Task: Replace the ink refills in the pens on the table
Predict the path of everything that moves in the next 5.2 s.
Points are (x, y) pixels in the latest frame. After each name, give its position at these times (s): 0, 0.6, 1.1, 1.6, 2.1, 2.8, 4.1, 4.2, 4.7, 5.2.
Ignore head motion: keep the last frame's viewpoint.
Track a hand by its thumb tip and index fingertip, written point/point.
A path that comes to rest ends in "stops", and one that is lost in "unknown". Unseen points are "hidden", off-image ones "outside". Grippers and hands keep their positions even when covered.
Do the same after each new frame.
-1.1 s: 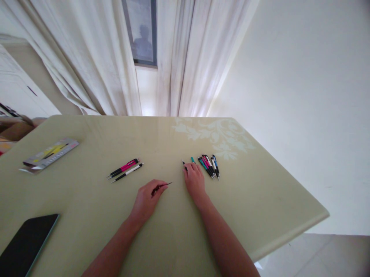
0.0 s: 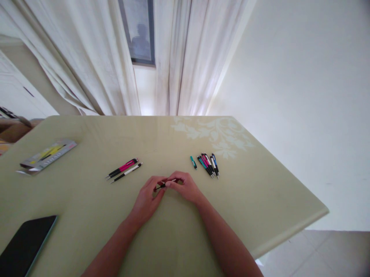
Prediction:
teal pen barrel: (193, 162) (180, 167) (174, 171) (176, 169) (169, 178) (171, 178) (175, 177) stops
black pen grip section: (164, 184) (161, 179) (155, 177) (155, 181) (157, 183) (157, 184) (162, 181) (163, 180) stops
thin ink refill: (161, 185) (168, 174) (159, 174) (164, 176) hidden hidden hidden hidden hidden hidden
left hand: (165, 186)/(167, 179) (161, 182)/(162, 177) (156, 180)/(159, 175) (158, 181)/(163, 177) (162, 183)/(163, 179) (161, 184)/(163, 181) (161, 182)/(160, 178) (159, 180)/(159, 177) (159, 181)/(161, 182) (161, 181)/(161, 186)
right hand: (168, 180)/(167, 181) (183, 169)/(179, 165) (177, 172)/(171, 169) (182, 171)/(173, 168) (175, 179)/(166, 177) (171, 179)/(169, 175) (176, 169)/(174, 172) (177, 168)/(174, 171) (179, 166)/(176, 169) (178, 166)/(177, 169)

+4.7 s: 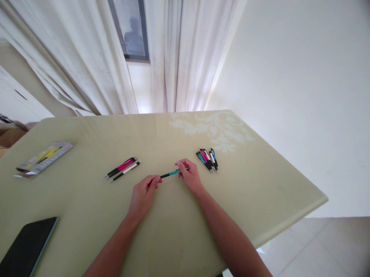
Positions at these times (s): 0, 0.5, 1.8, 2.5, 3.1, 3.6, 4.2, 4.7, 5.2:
teal pen barrel: (175, 172) (175, 172) (175, 164) (207, 154) hidden hidden hidden hidden hidden
white pen barrel: (131, 167) (131, 167) (131, 167) (137, 171) (175, 173) (174, 175) (173, 174) stops
black pen grip section: (118, 176) (118, 176) (118, 176) (125, 178) (162, 177) stops
left hand: (158, 178)/(160, 179) (160, 178)/(161, 183) (164, 184)/(165, 182) (131, 174)/(131, 171) (156, 179)/(157, 179) (159, 182)/(161, 181) (158, 180)/(157, 188) stops
right hand: (178, 162)/(175, 166) (177, 162)/(176, 166) (170, 172)/(170, 176) (204, 156)/(208, 158) (173, 170)/(175, 174) (171, 173)/(173, 176) (170, 172)/(172, 175) (172, 171)/(174, 174) (172, 170)/(174, 173)

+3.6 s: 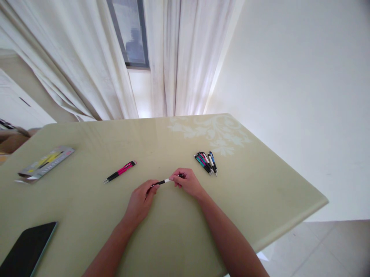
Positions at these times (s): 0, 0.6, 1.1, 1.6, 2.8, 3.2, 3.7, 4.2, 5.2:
white pen barrel: (173, 178) (172, 178) (173, 178) (173, 175) (173, 178) (177, 175) (182, 164) (178, 169) (173, 176)
black pen grip section: (160, 182) (159, 183) (161, 185) (160, 182) (160, 188) (154, 188) (153, 186) (151, 185) (155, 189)
left hand: (158, 185)/(160, 184) (157, 183)/(156, 192) (158, 184)/(157, 191) (159, 185)/(157, 191) (162, 191)/(166, 181) (158, 186)/(162, 183) (156, 186)/(159, 182) (155, 185)/(157, 181) (158, 187)/(165, 181)
right hand: (170, 176)/(172, 180) (169, 176)/(171, 178) (170, 174)/(173, 177) (171, 173)/(173, 176) (170, 175)/(172, 178) (175, 169)/(177, 175) (184, 164)/(181, 163) (179, 170)/(178, 169) (172, 177)/(171, 176)

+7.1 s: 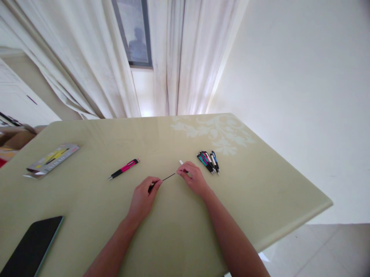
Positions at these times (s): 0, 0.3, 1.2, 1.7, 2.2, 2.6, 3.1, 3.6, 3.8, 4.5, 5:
black pen grip section: (151, 187) (150, 186) (158, 180) (158, 180) (156, 178) (156, 179) (159, 179) (176, 169) (177, 170) (174, 170) hidden
thin ink refill: (169, 177) (176, 168) (162, 171) (163, 171) (167, 169) stops
left hand: (160, 181)/(160, 183) (158, 179)/(158, 181) (156, 182)/(160, 181) (155, 180)/(158, 179) (155, 179)/(158, 175) (158, 180)/(160, 175) (159, 181)/(162, 177) (156, 179)/(156, 172) (155, 179)/(157, 173) (159, 179)/(159, 181) (162, 183)/(165, 178)
right hand: (177, 172)/(177, 174) (183, 169)/(183, 172) (160, 182)/(156, 182) (161, 182)/(158, 180) (163, 180)/(160, 180) (171, 174)/(170, 175) (174, 168)/(174, 170) (174, 171)/(174, 171) (178, 171)/(179, 171) (173, 172)/(173, 173) (170, 173)/(171, 173)

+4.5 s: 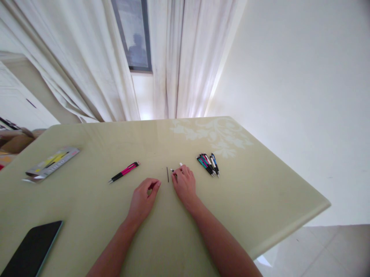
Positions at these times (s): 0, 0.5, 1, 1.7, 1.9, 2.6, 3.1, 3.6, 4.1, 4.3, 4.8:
thin ink refill: (168, 175) (168, 175) (166, 175) (166, 175) (164, 176) (161, 179) (160, 179) (162, 181) (160, 175) stops
left hand: (160, 182)/(160, 184) (163, 186)/(165, 181) (163, 187)/(164, 181) (155, 182)/(160, 178) (153, 181)/(158, 177) (150, 180)/(155, 178) (149, 180)/(155, 178) (157, 183)/(162, 181) (151, 178)/(150, 177) stops
right hand: (173, 175)/(173, 175) (170, 176)/(171, 176) (167, 179)/(167, 178) (164, 180)/(166, 178) (166, 181)/(168, 179) (165, 179)/(166, 179) (166, 179)/(166, 179) (165, 180)/(165, 180) (175, 172)/(175, 171) (177, 171)/(174, 165) (177, 169)/(178, 165)

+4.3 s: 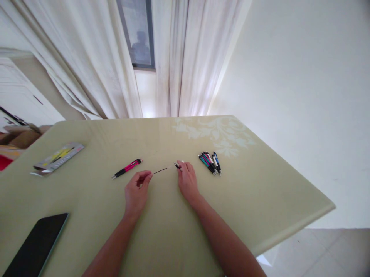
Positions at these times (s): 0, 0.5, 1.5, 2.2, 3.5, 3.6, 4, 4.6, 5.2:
black pen grip section: (178, 166) (176, 167) (169, 176) (165, 181) (167, 172) (167, 173) (165, 175) (165, 177) (166, 178)
thin ink refill: (160, 171) (161, 172) (161, 174) (157, 176) (158, 174) (158, 177) (157, 179) (157, 182) (153, 175)
left hand: (152, 174)/(150, 173) (152, 174)/(150, 174) (154, 174)/(151, 173) (150, 174)/(146, 170) (158, 177)/(161, 173) (162, 179)/(164, 176) (162, 179)/(165, 176) (164, 183)/(167, 177) (159, 180)/(155, 171)
right hand: (179, 169)/(176, 163) (179, 167)/(180, 163) (170, 177)/(169, 175) (166, 180)/(166, 182) (172, 173)/(168, 172) (172, 173)/(167, 172) (173, 173)/(168, 173) (172, 174)/(166, 175) (165, 181)/(164, 178)

